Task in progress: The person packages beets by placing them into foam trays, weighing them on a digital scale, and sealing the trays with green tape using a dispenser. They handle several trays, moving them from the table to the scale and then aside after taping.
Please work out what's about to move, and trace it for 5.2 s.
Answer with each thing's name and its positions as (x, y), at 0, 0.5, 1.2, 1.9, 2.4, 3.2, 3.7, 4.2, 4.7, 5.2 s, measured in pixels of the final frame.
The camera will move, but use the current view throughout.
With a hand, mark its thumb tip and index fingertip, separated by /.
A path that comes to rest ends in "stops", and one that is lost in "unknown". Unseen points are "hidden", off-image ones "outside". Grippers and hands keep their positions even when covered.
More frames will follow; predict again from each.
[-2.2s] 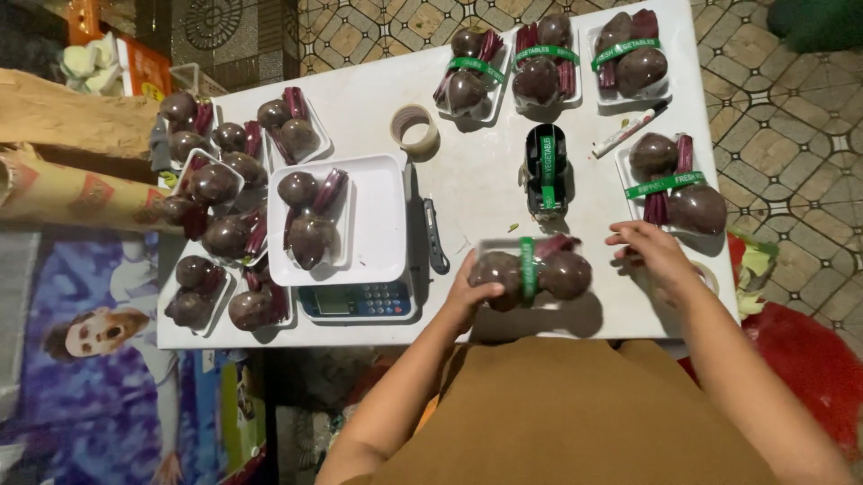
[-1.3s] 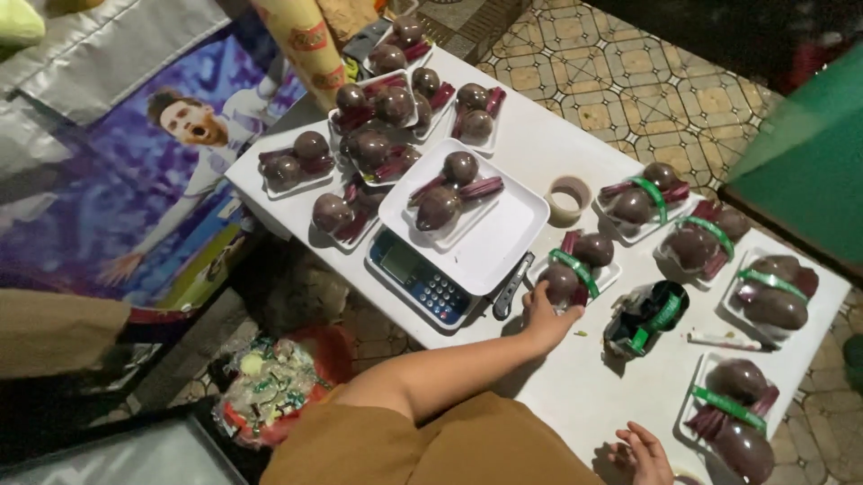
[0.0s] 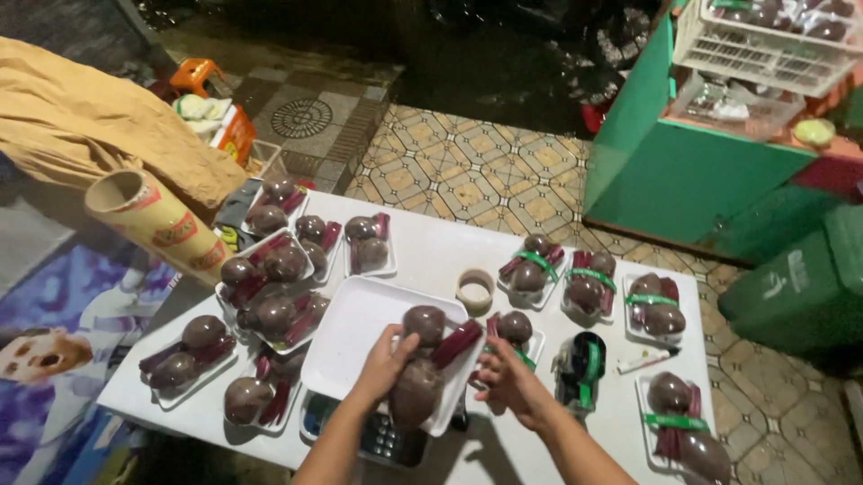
foam tray of beets: (429, 366) (555, 484) (585, 471) (585, 471) (572, 470) (583, 475) (588, 479) (589, 480) (594, 480) (600, 482)
green printed tape: (591, 366) (591, 366) (598, 387) (601, 444) (608, 452) (606, 462) (605, 462) (602, 462) (599, 459) (599, 450)
left hand: (414, 336)/(412, 334) (584, 464)/(559, 445) (588, 414)/(582, 402) (584, 412)/(576, 400) (557, 465)/(507, 453) (586, 469)/(558, 456) (588, 470)/(563, 456) (586, 469)/(563, 457) (589, 470)/(566, 458) (590, 468)/(569, 461)
right hand: (500, 343)/(480, 339) (604, 477)/(587, 466) (597, 404)/(598, 399) outside outside outside outside outside outside outside

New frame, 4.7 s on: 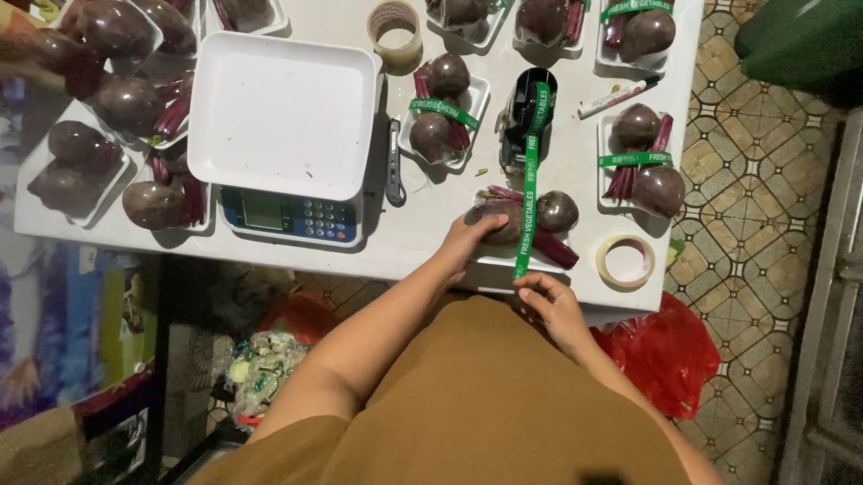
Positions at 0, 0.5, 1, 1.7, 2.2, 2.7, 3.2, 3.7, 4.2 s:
foam tray of beets: (519, 228) (524, 229) (506, 223) (503, 235) (505, 239) (508, 235) (518, 257) (520, 273) (451, 244)
green printed tape: (529, 209) (530, 201) (520, 192) (520, 192) (518, 200) (522, 131) stops
left hand: (508, 217)/(495, 213) (509, 216)/(498, 215) (498, 209)/(483, 204) (492, 220)/(491, 212) (494, 223)/(495, 215) (494, 243)/(482, 217) (496, 266)/(496, 226) (505, 278)/(503, 221) (393, 262)/(373, 244)
right hand: (523, 293)/(518, 283) (518, 287)/(514, 267) (545, 192)/(546, 187) (515, 167)/(522, 178) (515, 172)/(521, 188) (513, 195)/(518, 204) (531, 221)/(520, 227) (530, 245)/(510, 233) (465, 216)/(465, 218)

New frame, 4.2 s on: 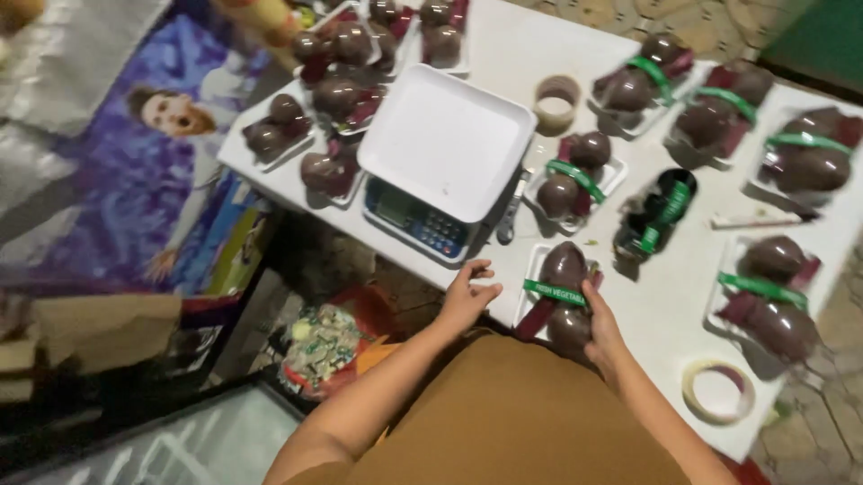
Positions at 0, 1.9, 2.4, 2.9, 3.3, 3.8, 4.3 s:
foam tray of beets: (560, 296) (535, 268) (535, 268) (545, 270) (554, 271) (527, 269) (538, 269)
foam tray of beets: (334, 43) (356, 45) (351, 22) (546, 201) (662, 386) (630, 337) (622, 331)
green printed tape: (666, 213) (666, 213) (666, 213) (666, 213) (666, 213) (666, 213) (677, 241)
left hand: (500, 288)/(487, 265) (368, 54)/(346, 44) (357, 36)/(333, 12) (519, 201)/(525, 187) (620, 372)/(626, 314) (555, 318)/(560, 306) (642, 271)/(642, 253)

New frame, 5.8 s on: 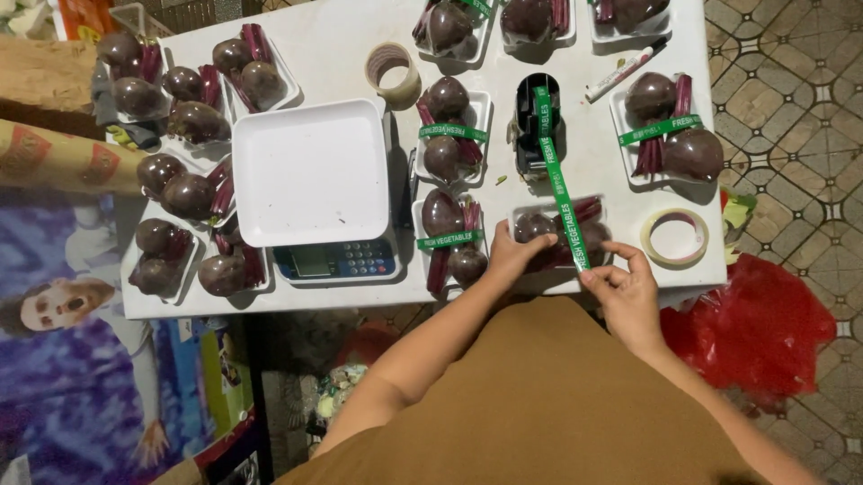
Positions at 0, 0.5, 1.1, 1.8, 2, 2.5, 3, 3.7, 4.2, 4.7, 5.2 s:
foam tray of beets: (560, 236) (547, 235) (545, 233) (553, 235) (550, 234) (546, 237) (541, 236) (542, 230) (561, 213) (485, 226) (316, 164)
green printed tape: (562, 205) (554, 213) (550, 214) (550, 203) (548, 205) (545, 201) (546, 195) (554, 197) (537, 116) stops
left hand: (552, 240)/(517, 226) (529, 224)/(518, 224) (517, 223)/(510, 224) (533, 211)/(526, 222) (530, 213)/(523, 223) (527, 221)/(517, 225) (528, 213)/(528, 214) (536, 211)/(532, 207) (543, 256)/(525, 195) (459, 266)/(450, 197) (277, 175)/(300, 195)
right hand: (584, 272)/(604, 246) (577, 298)/(570, 289) (573, 300)/(565, 290) (571, 289)/(564, 271) (564, 293)/(561, 274) (577, 190)/(576, 187) (535, 167)/(542, 175) (542, 168)/(549, 177) (571, 182)/(573, 191) (584, 143)/(574, 145) (556, 148)/(555, 142)

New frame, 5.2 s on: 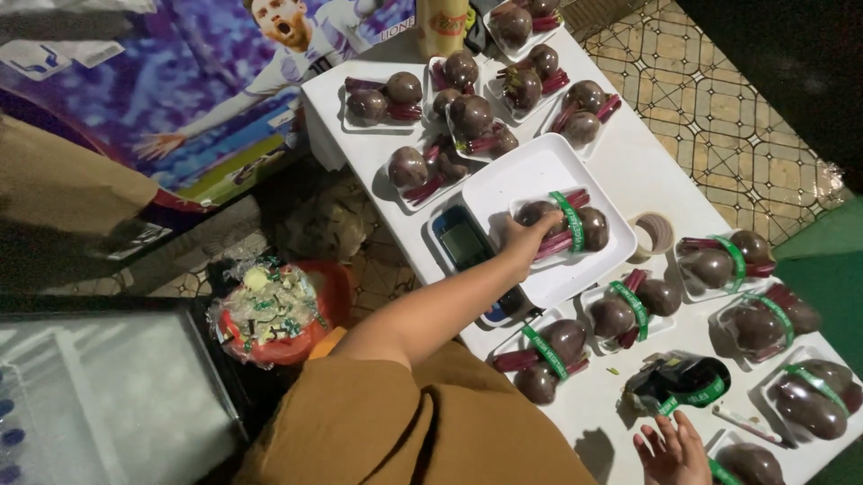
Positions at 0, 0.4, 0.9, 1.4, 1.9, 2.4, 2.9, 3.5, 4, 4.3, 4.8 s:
foam tray of beets: (479, 127) (479, 127) (484, 128) (485, 124) (549, 180) (601, 469) (632, 469) stops
green printed tape: (701, 393) (701, 393) (701, 393) (701, 393) (701, 393) (701, 393) (701, 393) (688, 401) (671, 459) (659, 463) (679, 470)
left hand: (560, 212)/(520, 217) (481, 128)/(425, 116) (491, 92)/(440, 108) (502, 112)/(459, 92) (529, 161)/(511, 130) (618, 447)/(592, 407) (631, 410)/(637, 369) (632, 402)/(641, 398) (643, 401)/(652, 396) (644, 415)/(630, 370) (634, 454)/(600, 419)
right hand: (683, 421)/(677, 411) (656, 393)/(655, 389) (651, 395)/(650, 396) (632, 391)/(632, 386) (632, 383)/(623, 369) (630, 470)/(621, 463) (636, 414)/(649, 414) (646, 397)/(645, 397) (604, 475)/(595, 471) (592, 482)/(581, 477) outside

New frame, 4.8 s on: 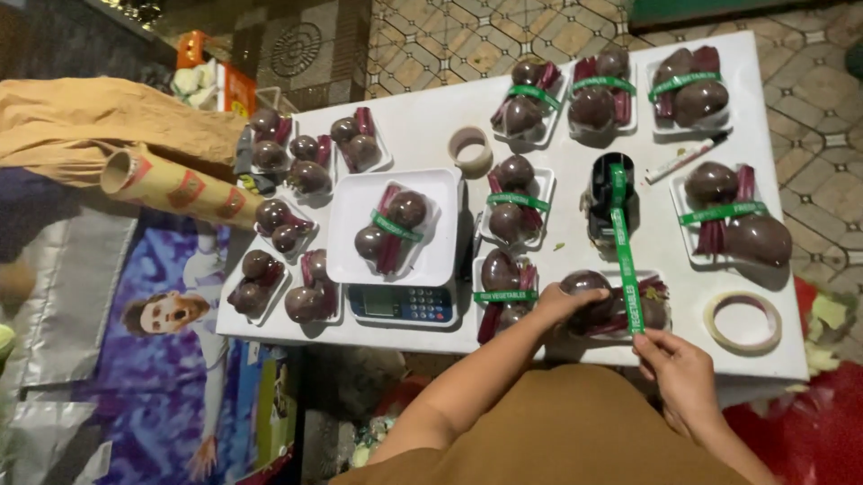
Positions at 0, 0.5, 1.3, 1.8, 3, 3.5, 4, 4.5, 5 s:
green printed tape: (627, 271) (632, 275) (627, 279) (627, 279) (618, 266) (615, 271) (614, 272) (616, 272) (610, 194)
left hand: (607, 292)/(582, 291) (617, 292)/(590, 283) (597, 277)/(573, 283) (606, 276)/(577, 285) (594, 278)/(586, 273) (593, 282)/(577, 272) (592, 282)/(577, 275) (593, 279)/(577, 272) (605, 306)/(582, 262)
right hand: (636, 337)/(635, 334) (647, 345)/(661, 323) (638, 372)/(633, 358) (637, 372)/(633, 360) (704, 327)/(701, 313) (614, 243)/(616, 246) (610, 246)/(617, 249) (613, 248)/(619, 251) (618, 261)/(625, 268)

